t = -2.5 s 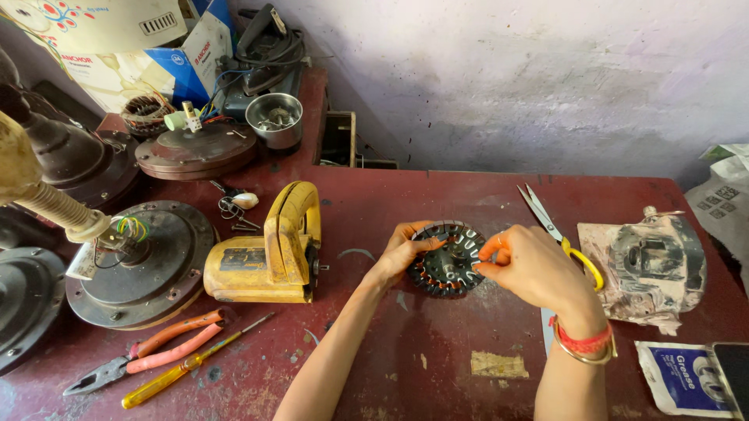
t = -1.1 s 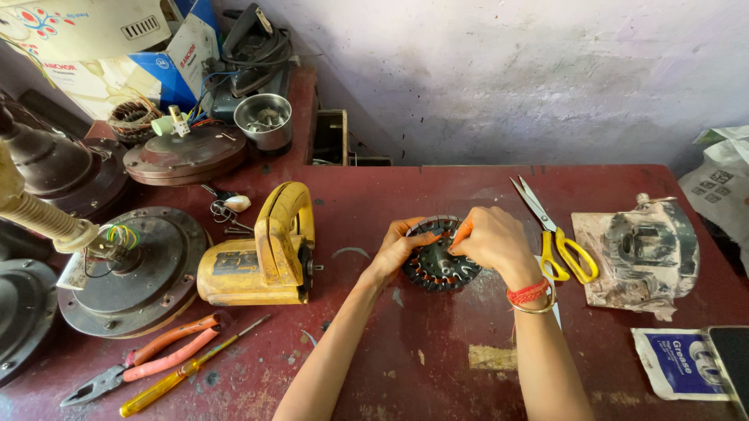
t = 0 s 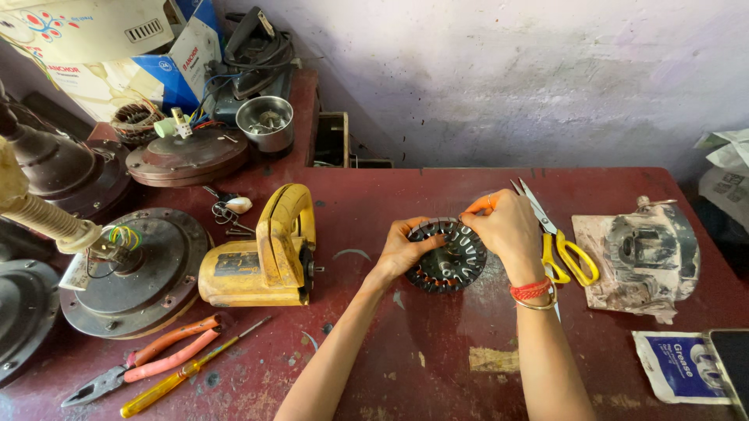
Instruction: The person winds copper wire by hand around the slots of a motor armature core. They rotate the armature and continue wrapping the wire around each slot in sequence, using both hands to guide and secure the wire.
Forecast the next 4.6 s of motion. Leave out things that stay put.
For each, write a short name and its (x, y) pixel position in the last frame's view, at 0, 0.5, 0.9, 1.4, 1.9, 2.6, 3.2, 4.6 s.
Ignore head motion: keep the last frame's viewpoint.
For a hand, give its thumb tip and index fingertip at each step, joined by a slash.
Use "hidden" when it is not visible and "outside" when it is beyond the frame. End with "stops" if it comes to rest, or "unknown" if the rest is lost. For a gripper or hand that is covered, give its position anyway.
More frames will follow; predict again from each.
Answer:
thin copper wire: (458, 221) (455, 218) (463, 225) (493, 264) (494, 262) (478, 259) (472, 247) (497, 257)
left hand: (443, 240)/(442, 231) (445, 237)/(444, 226) (442, 240)/(445, 208) (457, 242)/(457, 233) (458, 246)/(457, 234) (458, 251)/(458, 239) (465, 248)/(458, 239) (455, 234)/(453, 227)
right hand: (466, 216)/(469, 212) (463, 212)/(466, 210) (471, 226)/(474, 222) (468, 213)/(450, 205) (477, 233)/(453, 230) (465, 227)/(447, 209) (465, 227)/(443, 199) (485, 208)/(486, 213)

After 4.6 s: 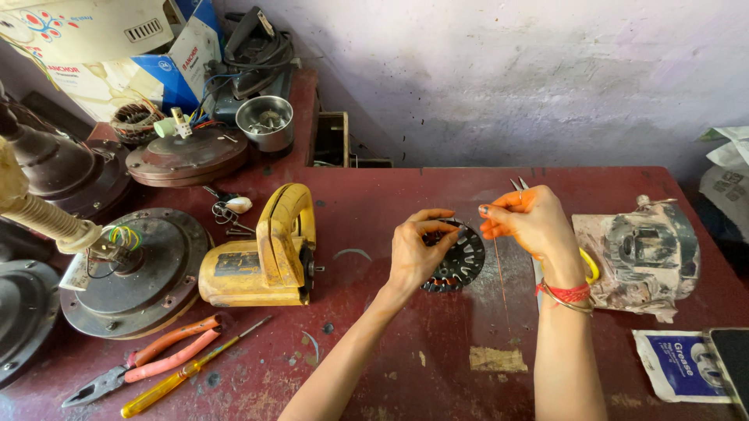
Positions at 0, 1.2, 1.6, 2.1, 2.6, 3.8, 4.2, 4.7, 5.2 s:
thin copper wire: (497, 257) (455, 221) (455, 218) (454, 225) (452, 218) (503, 325) (503, 326) (435, 215) (432, 211)
left hand: (456, 235)/(453, 227) (455, 236)/(452, 224) (444, 243)/(446, 232) (444, 249)/(447, 236) (444, 247)/(453, 235) (434, 242)/(444, 218) (431, 238)/(439, 224) (432, 237)/(426, 210) (433, 238)/(428, 207)
right hand: (486, 208)/(486, 214) (461, 218)/(463, 214) (464, 215)/(469, 210) (463, 226)/(468, 221) (460, 215)/(465, 210) (454, 214)/(456, 214) (449, 213)/(444, 218) (440, 210)/(443, 209) (436, 207)/(445, 207)

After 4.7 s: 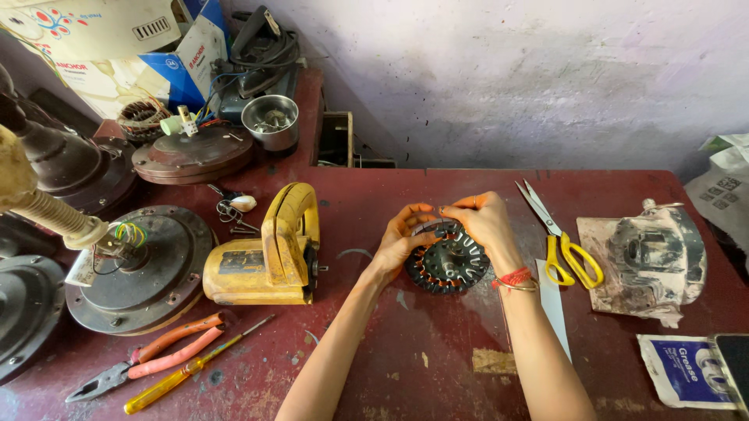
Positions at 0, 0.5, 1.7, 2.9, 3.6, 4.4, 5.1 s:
thin copper wire: (440, 215) (437, 211) (442, 222) (446, 236) (477, 227) (471, 230) (472, 208)
left hand: (437, 237)/(431, 210) (437, 238)/(433, 207) (440, 238)/(438, 210) (437, 231)/(443, 223) (439, 235)/(446, 229) stops
right hand: (445, 210)/(448, 209) (441, 208)/(450, 208) (447, 216)/(450, 214) (449, 237)/(455, 235) (486, 214)/(476, 225) (487, 206)/(468, 213) (475, 90)/(472, 104)

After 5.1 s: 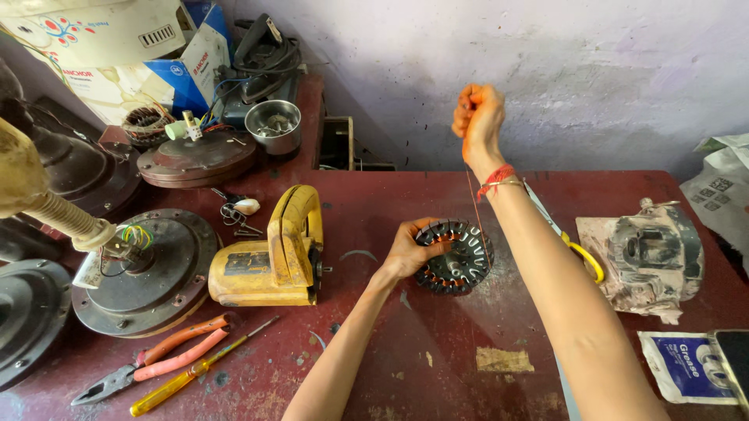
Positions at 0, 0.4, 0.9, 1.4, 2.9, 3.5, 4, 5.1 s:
thin copper wire: (475, 208) (470, 221) (459, 236) (453, 241) (454, 232) (462, 229) stops
left hand: (450, 247)/(451, 230) (454, 254)/(455, 224) (451, 246)/(441, 218) (448, 245)/(434, 221) (448, 238)/(454, 222) (452, 238)/(455, 228) stops
right hand: (476, 93)/(473, 106) (464, 186)/(450, 189) (469, 240)/(466, 235) (466, 242)/(457, 237) (462, 233)/(462, 227) (473, 237)/(469, 226) (469, 236)/(468, 226) (472, 228)/(470, 223)

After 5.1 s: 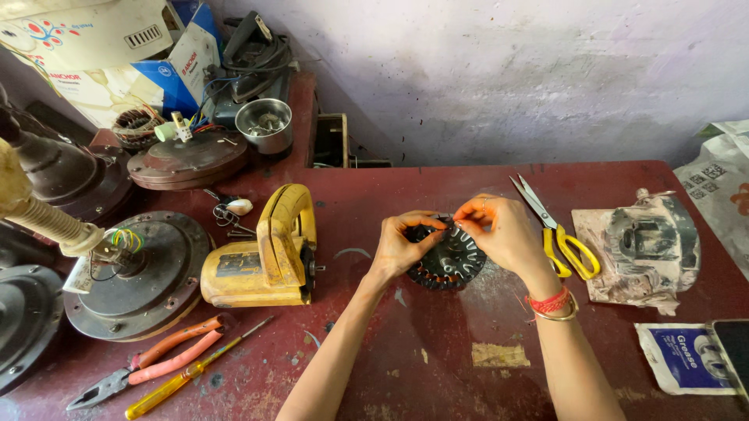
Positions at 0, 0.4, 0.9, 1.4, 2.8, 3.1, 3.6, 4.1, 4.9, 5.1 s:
thin copper wire: (452, 221) (443, 211) (447, 214) (448, 215) (456, 252) (454, 254) (457, 253) (459, 255) (466, 224) (462, 216)
left hand: (440, 234)/(441, 224) (440, 237)/(427, 210) (443, 239)/(444, 218) (443, 240)/(442, 207) (441, 240)/(445, 223) (440, 238)/(443, 223) stops
right hand: (463, 223)/(460, 218) (450, 208)/(449, 204) (451, 210)/(448, 205) (452, 211)/(448, 209) (467, 260)/(467, 254) (469, 261)/(467, 258) (477, 268)/(478, 267) (481, 269)/(482, 266) (480, 217)/(483, 216) (471, 207)/(475, 206)

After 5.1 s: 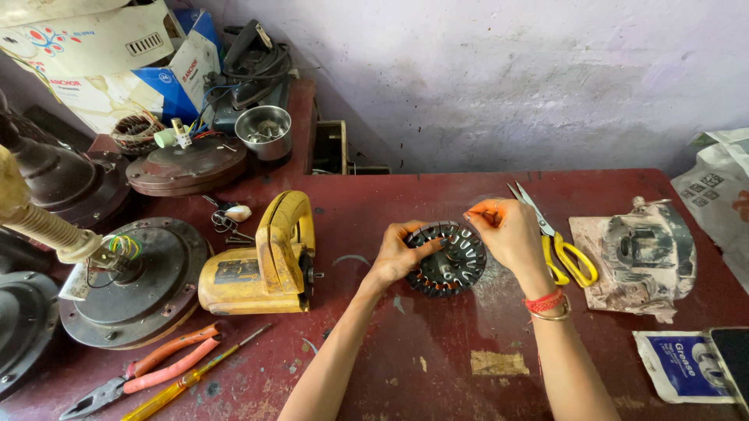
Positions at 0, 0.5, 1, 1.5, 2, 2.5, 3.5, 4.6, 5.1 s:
thin copper wire: (461, 223) (456, 220) (448, 221) (437, 221) (437, 217) (440, 222) (449, 223) (444, 226) (447, 230)
left hand: (440, 244)/(439, 234) (439, 243)/(440, 227) (442, 245)/(440, 223) (441, 246)/(432, 216) (441, 244)/(439, 237) (439, 246)/(439, 239) (439, 245)/(439, 238) (437, 246)/(440, 234) (440, 245)/(443, 232)
right hand: (470, 215)/(474, 213) (462, 216)/(468, 214) (455, 220)/(465, 226) (439, 218)/(449, 216) (443, 215)/(443, 214) (447, 220)/(445, 210) (457, 221)/(455, 214) (450, 225)/(451, 219) (453, 231)/(455, 226)

